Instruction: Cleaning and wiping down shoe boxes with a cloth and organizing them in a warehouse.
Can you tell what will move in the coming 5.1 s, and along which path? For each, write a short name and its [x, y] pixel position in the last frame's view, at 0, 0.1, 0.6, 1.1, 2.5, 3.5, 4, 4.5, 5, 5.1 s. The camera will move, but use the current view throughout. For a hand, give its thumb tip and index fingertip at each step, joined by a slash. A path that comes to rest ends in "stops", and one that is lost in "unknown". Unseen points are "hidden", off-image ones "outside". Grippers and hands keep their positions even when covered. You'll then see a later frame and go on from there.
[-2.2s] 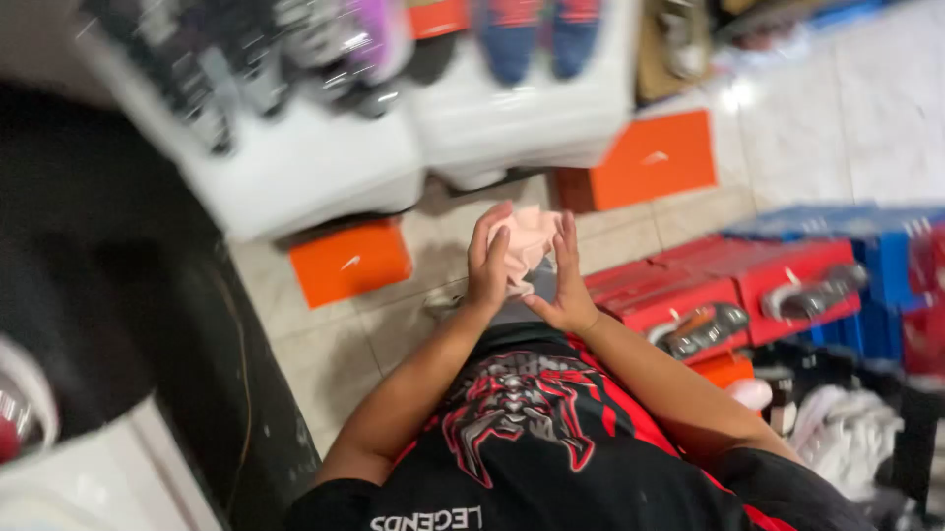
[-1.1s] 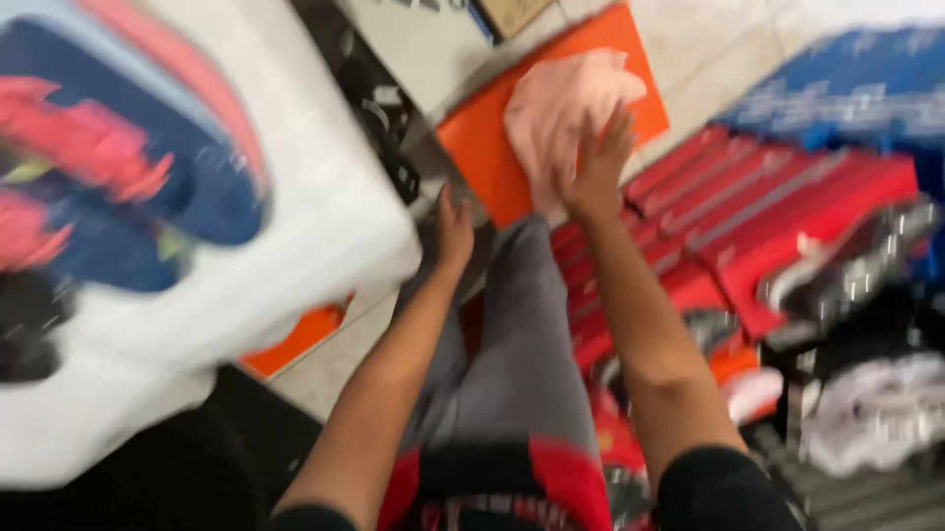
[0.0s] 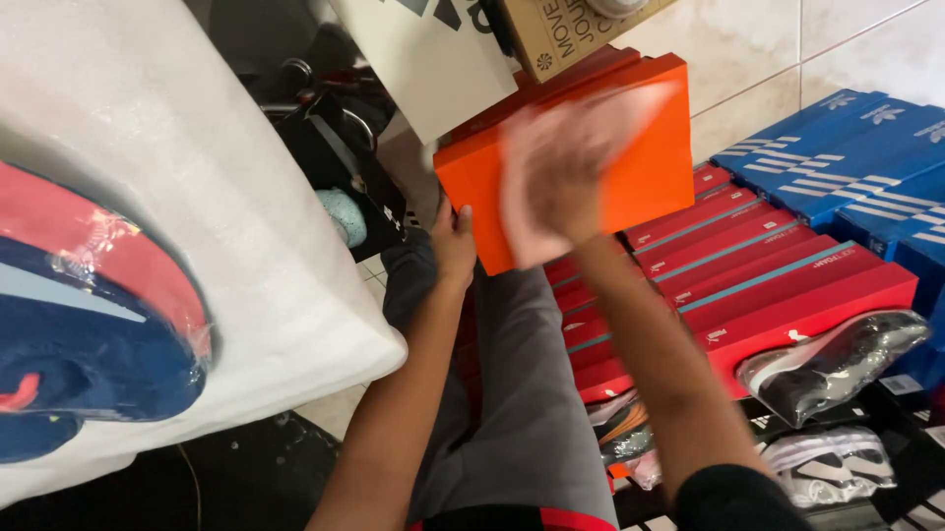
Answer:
pink cloth: [569, 155] [665, 94] [518, 176] [462, 194] [463, 190] [658, 148] [608, 199] [522, 165] [631, 132] [556, 143]
orange Nike shoe box: [564, 165] [563, 173] [568, 177] [575, 183] [573, 179] [564, 179] [564, 172] [578, 163] [582, 166] [586, 155]
left hand: [468, 202]/[450, 185] [470, 215]/[459, 190] [471, 223]/[451, 191] [471, 217]/[467, 204] [460, 222]/[449, 203] [462, 214]/[460, 200] [465, 206]/[452, 195] [440, 202]/[446, 197] [448, 191]/[433, 161] [445, 189]/[433, 160]
right hand: [538, 196]/[535, 168] [609, 113]/[624, 75] [493, 141]/[482, 123] [444, 153]/[463, 126] [448, 156]/[455, 160] [604, 150]/[639, 114] [558, 214]/[578, 203] [473, 191]/[488, 149] [576, 140]/[598, 100] [515, 168]/[523, 130]

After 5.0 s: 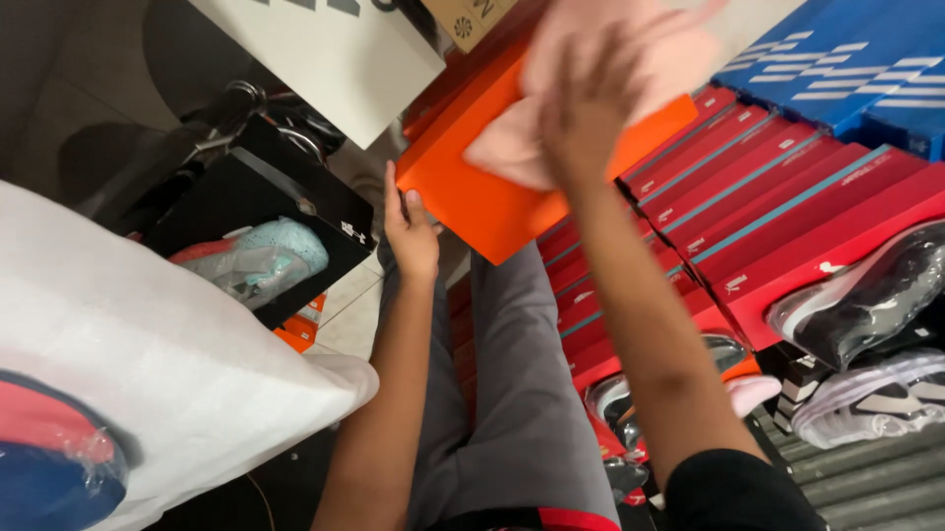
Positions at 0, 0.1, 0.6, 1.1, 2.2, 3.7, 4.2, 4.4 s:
pink cloth: [598, 81] [518, 112] [602, 58] [608, 154] [611, 112] [621, 93] [656, 148] [601, 61]
left hand: [412, 191]/[389, 163] [409, 189]/[389, 162] [416, 190]/[406, 155] [411, 179]/[408, 146] [514, 165]/[490, 101] stops
right hand: [540, 103]/[554, 53] [479, 150]/[479, 106] [545, 77]/[571, 27] [547, 183]/[560, 138] [616, 83]/[628, 55] [593, 68]/[600, 21] [631, 121]/[632, 81] [578, 44]/outside

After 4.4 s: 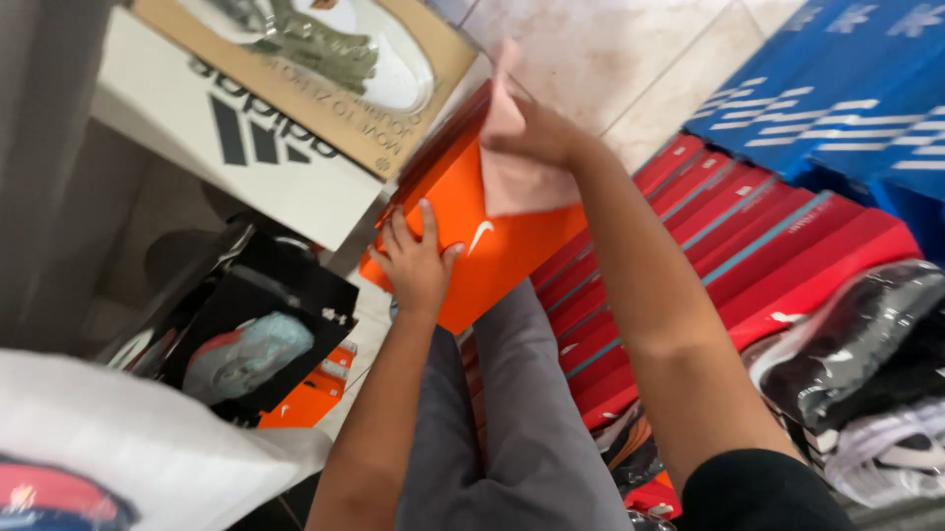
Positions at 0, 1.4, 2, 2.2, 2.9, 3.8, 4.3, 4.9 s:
pink cloth: [520, 159] [551, 215] [519, 240] [527, 229] [537, 227] [494, 261] [464, 309] [489, 316]
orange Nike shoe box: [478, 224] [477, 226] [481, 226] [480, 223] [479, 224] [481, 226] [486, 229] [493, 238]
right hand: [489, 154]/[505, 109] [581, 196]/[580, 184] [539, 205]/[555, 211] [539, 204]/[570, 208] [559, 204]/[572, 199] [503, 242]/[524, 240] [506, 309]/[489, 280] [514, 341]/[515, 298]

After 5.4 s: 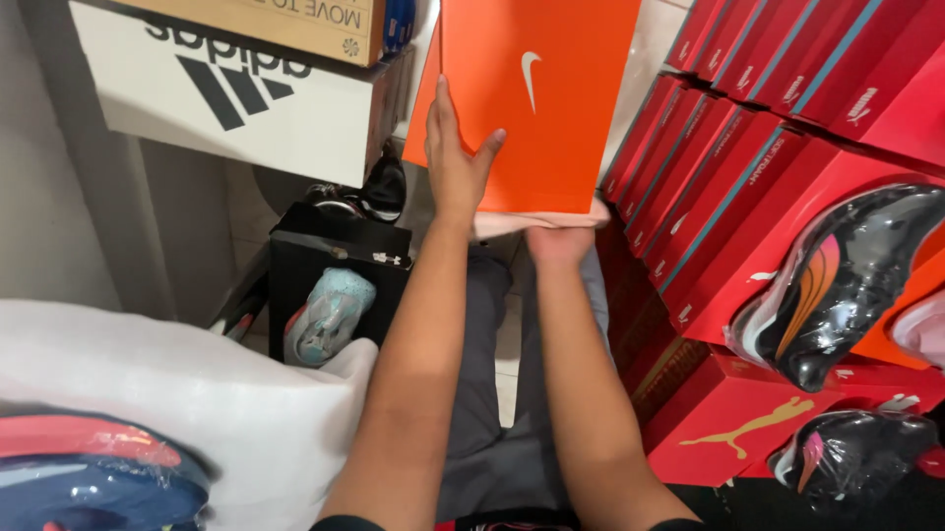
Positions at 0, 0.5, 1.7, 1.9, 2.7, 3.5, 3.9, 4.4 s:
pink cloth: [539, 221] [422, 210] [415, 169] [529, 225] outside [541, 86] [465, 24] [625, 105]
orange Nike shoe box: [532, 86] [532, 81] [549, 62] [548, 63] [545, 68] [552, 38] [529, 51] [582, 58]
left hand: [502, 133]/[442, 84] [465, 127]/[443, 78] [481, 122]/[453, 75] [475, 121]/[448, 74] [476, 129]/[453, 81] [585, 147]/[561, 96] [471, 52]/[422, 47] [607, 143]/[614, 98]
right hand: [609, 218]/[592, 188] [549, 212]/[536, 195] [529, 182]/[515, 169] [590, 197]/[579, 181] [481, 1]/outside [665, 60]/[663, 43] [591, 76]/[602, 59] [785, 127]/[757, 65]

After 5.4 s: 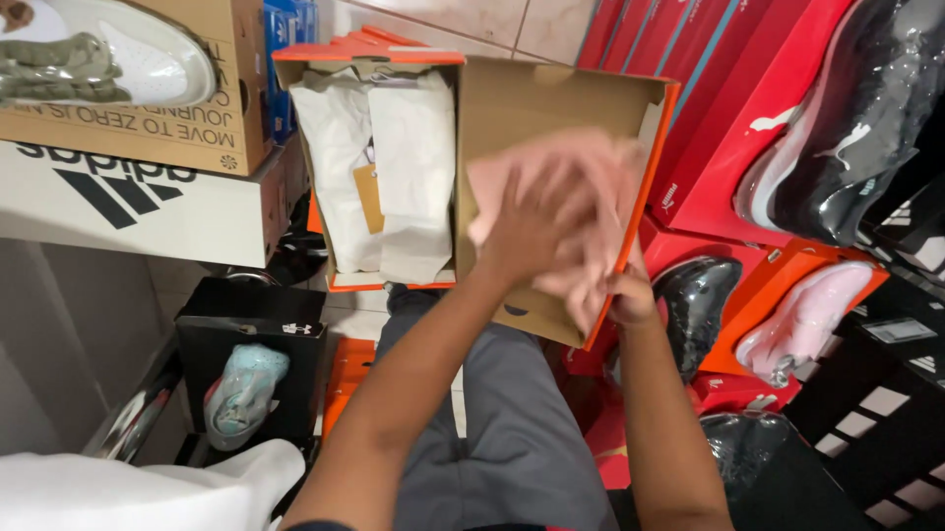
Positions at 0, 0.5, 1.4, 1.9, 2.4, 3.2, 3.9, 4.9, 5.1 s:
pink cloth: [569, 214] [568, 220] [551, 275] [567, 246] [566, 142] [561, 211] [523, 182] [439, 308] [437, 290]
orange Nike shoe box: [472, 184] [485, 194] [486, 199] [492, 185] [484, 185] [490, 185] [504, 182] [379, 152] [404, 168]
left hand: [588, 250]/[595, 201] [587, 259]/[576, 226] [557, 306]/[572, 278] [577, 270]/[600, 245] [584, 180]/[572, 117] [562, 243]/[572, 209] [514, 213]/[525, 202] [410, 278]/[406, 261] [392, 258]/[406, 256]
right hand: [603, 293]/[599, 210] [606, 302]/[620, 231] [613, 303]/[626, 237] [620, 300]/[631, 236] [614, 305]/[621, 234] [620, 298]/[625, 229] [619, 302]/[641, 225] [382, 69]/[374, 0] [413, 90]/[406, 34]

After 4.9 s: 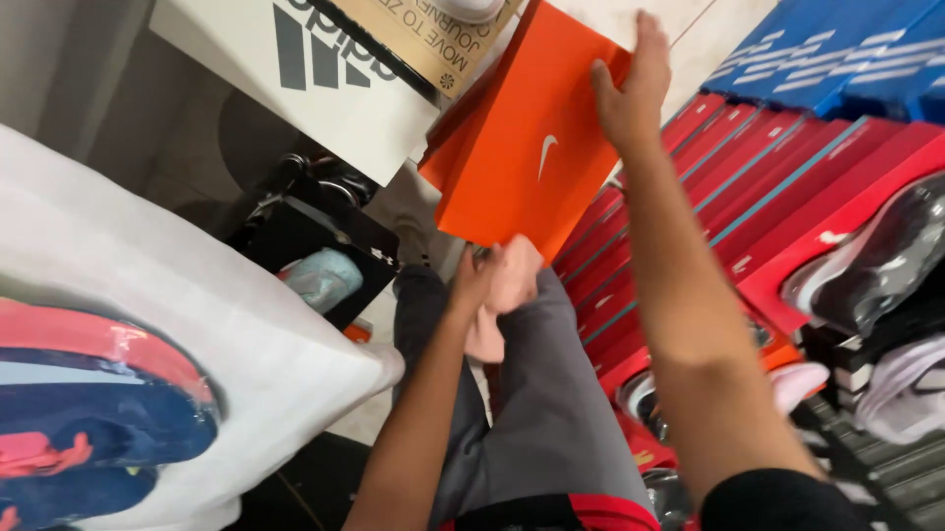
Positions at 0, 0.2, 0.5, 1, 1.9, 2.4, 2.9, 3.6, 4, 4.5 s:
pink cloth: [502, 292] [497, 277] [489, 284] [507, 524] outside outside [321, 514] [315, 477] [320, 464] [318, 469]
orange Nike shoe box: [539, 140] [536, 162] [545, 176] [650, 371] outside outside [288, 453] [307, 421] [305, 420] [297, 418]
left hand: [494, 255]/[482, 241] [475, 233]/[475, 238] [468, 238]/[467, 240] [493, 469]/[460, 410] outside outside [289, 515]/[293, 499] [292, 461]/[297, 452] [286, 449]/[291, 444] [291, 445]/[295, 449]
right hand: [596, 80]/[632, 32] [598, 106]/[611, 65] [619, 140]/[631, 102] [847, 348]/[846, 250] outside/[378, 516] [318, 490]/[335, 434] [337, 427]/[339, 405] [350, 403]/[340, 369] [314, 414]/[322, 373] [312, 410]/[320, 383]

